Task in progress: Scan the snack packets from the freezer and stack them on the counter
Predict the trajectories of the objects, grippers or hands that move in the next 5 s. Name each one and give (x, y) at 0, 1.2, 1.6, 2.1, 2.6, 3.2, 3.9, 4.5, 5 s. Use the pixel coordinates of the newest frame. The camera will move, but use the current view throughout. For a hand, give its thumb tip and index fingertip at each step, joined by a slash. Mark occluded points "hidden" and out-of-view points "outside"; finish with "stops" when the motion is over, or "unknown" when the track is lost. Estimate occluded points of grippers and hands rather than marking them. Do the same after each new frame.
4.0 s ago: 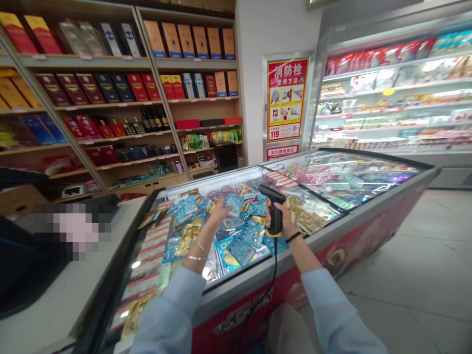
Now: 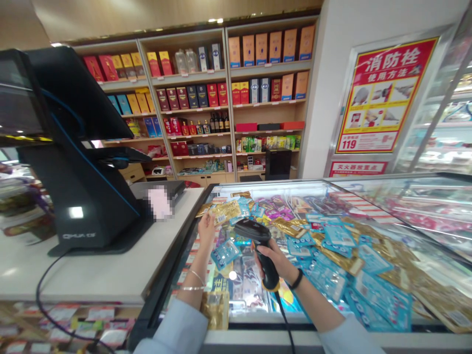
black and yellow barcode scanner: (263, 250) (308, 236) (390, 255) (401, 264) (403, 264) (403, 265) (403, 266) (402, 254) (295, 238)
gold snack packet: (225, 212) (259, 219) (326, 226) (334, 227) (339, 229) stops
left hand: (215, 212)/(215, 213) (246, 218)/(244, 214) (314, 223)/(311, 213) (329, 236)/(325, 227) (335, 242)/(326, 222) (333, 242)/(324, 220) (327, 239)/(320, 220) (277, 212)/(274, 204) unknown
right hand: (257, 246)/(255, 248) (306, 227)/(298, 233) (392, 246)/(371, 245) (408, 255)/(383, 253) (408, 256)/(383, 253) (410, 258)/(384, 251) (412, 258)/(387, 253) (410, 253)/(384, 246) (295, 233)/(286, 237)

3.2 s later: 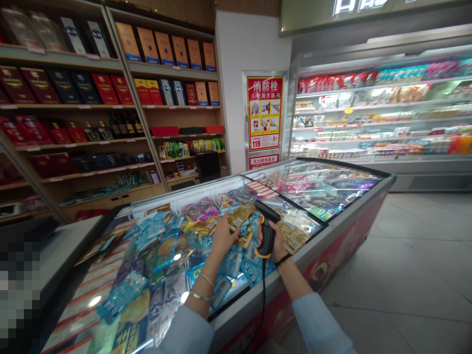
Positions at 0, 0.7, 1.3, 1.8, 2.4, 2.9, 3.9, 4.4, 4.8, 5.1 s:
black and yellow barcode scanner: (268, 227) (267, 228) (260, 222) (195, 240) (162, 252) (153, 263) (151, 271) (153, 268) (218, 248) (261, 237)
blue snack packet: (122, 296) (122, 296) (122, 296) (122, 296) (111, 253) (94, 248) (103, 251) (127, 253) (189, 240) (224, 233)
left hand: (238, 228)/(231, 212) (234, 227)/(228, 213) (184, 221)/(181, 213) unknown
right hand: (269, 221)/(260, 222) (270, 221)/(261, 223) (262, 220)/(253, 220) (193, 237)/(189, 243) (158, 246)/(156, 252) (147, 259)/(147, 260) (141, 268)/(144, 268) (146, 263)/(147, 268) (216, 240)/(212, 247) (260, 231)/(251, 232)

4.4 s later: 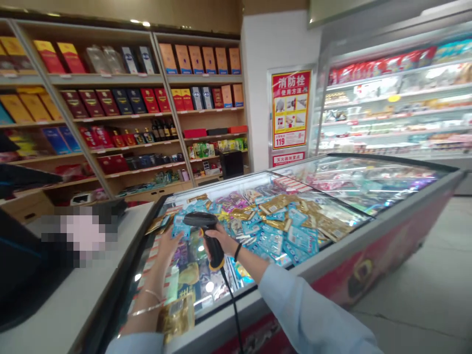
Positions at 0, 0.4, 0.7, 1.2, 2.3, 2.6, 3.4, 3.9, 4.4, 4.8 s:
black and yellow barcode scanner: (209, 237) (263, 227) (303, 220) (306, 221) (308, 222) (298, 205) (210, 233) (212, 231) stops
blue snack packet: (181, 227) (231, 221) (262, 217) (260, 224) stops
right hand: (204, 231)/(203, 236) (261, 219)/(256, 226) (303, 214)/(291, 216) (309, 213)/(297, 216) (311, 214)/(300, 215) (299, 201)/(289, 202) (205, 228)/(207, 234) (207, 225)/(208, 232) stops

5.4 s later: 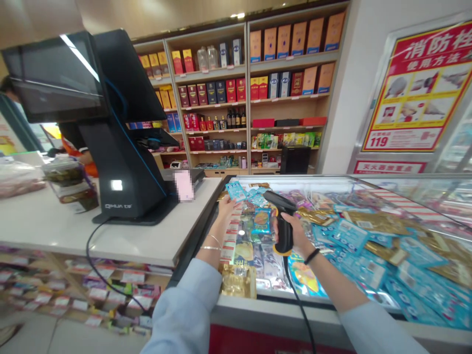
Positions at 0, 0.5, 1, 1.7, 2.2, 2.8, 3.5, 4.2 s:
black and yellow barcode scanner: (282, 220) (281, 222) (281, 224) (282, 223) (304, 225) (435, 262) (442, 261) (368, 227)
blue snack packet: (236, 191) (232, 185) (234, 185) (232, 188) (265, 199) (327, 219) (323, 218) (323, 217)
left hand: (242, 197)/(238, 196) (236, 191)/(234, 192) (237, 191)/(236, 191) (234, 192)/(233, 192) (268, 205)/(263, 204) (328, 226)/(328, 219) (328, 233)/(324, 222) (271, 200)/(272, 195)
right hand: (280, 212)/(277, 218) (276, 216)/(273, 220) (276, 217)/(273, 222) (278, 216)/(275, 221) (305, 215)/(294, 220) (443, 254)/(410, 249) (451, 255)/(422, 249) (370, 223)/(352, 223)

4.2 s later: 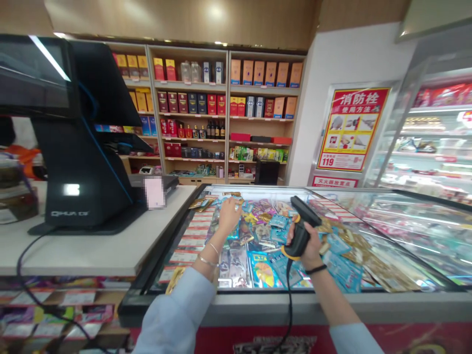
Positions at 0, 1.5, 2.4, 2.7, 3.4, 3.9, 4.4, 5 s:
black and yellow barcode scanner: (302, 227) (254, 223) (255, 222) (254, 222) (254, 221) (249, 225) (251, 229) (248, 228)
blue snack packet: hidden (227, 208) (227, 208) (227, 208) (225, 212) (210, 195) (206, 198) (211, 194)
left hand: (238, 209)/(239, 204) (233, 221)/(236, 217) (235, 219)/(236, 217) (224, 212)/(220, 219) (224, 221)/(218, 210) (209, 197)/(206, 196) (204, 194)/(201, 192) (206, 196)/(204, 191)
right hand: (302, 223)/(293, 224) (252, 216)/(250, 222) (252, 215)/(250, 220) (252, 215)/(250, 222) (251, 215)/(249, 221) (246, 219)/(244, 226) (247, 219)/(246, 226) (243, 223)/(241, 227)

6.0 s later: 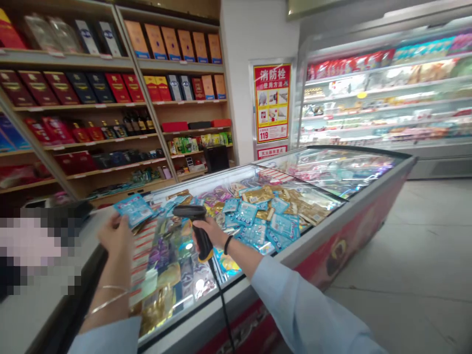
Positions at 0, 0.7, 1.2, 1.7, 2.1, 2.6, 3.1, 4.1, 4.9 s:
black and yellow barcode scanner: (198, 228) (284, 199) (287, 198) (288, 200) (289, 197) (243, 198) (200, 220) (200, 220) (194, 226)
blue snack packet: (134, 210) (240, 204) (243, 211) (245, 208) (240, 206) hidden hidden hidden hidden
gold snack packet: hidden hidden (182, 208) (182, 208) (182, 208) (182, 208) (182, 208) (172, 209) (135, 222)
left hand: (126, 212)/(123, 211) (231, 206)/(227, 196) (258, 217)/(251, 202) (263, 214)/(254, 199) (254, 206)/(246, 195) (173, 193)/(177, 190) unknown
right hand: (191, 220)/(191, 227) (282, 195)/(275, 197) (285, 194)/(281, 197) (285, 195)/(281, 196) (287, 194)/(283, 195) (239, 194)/(236, 196) (193, 217)/(198, 220) (193, 215)/(197, 220) (186, 226)/(187, 229)

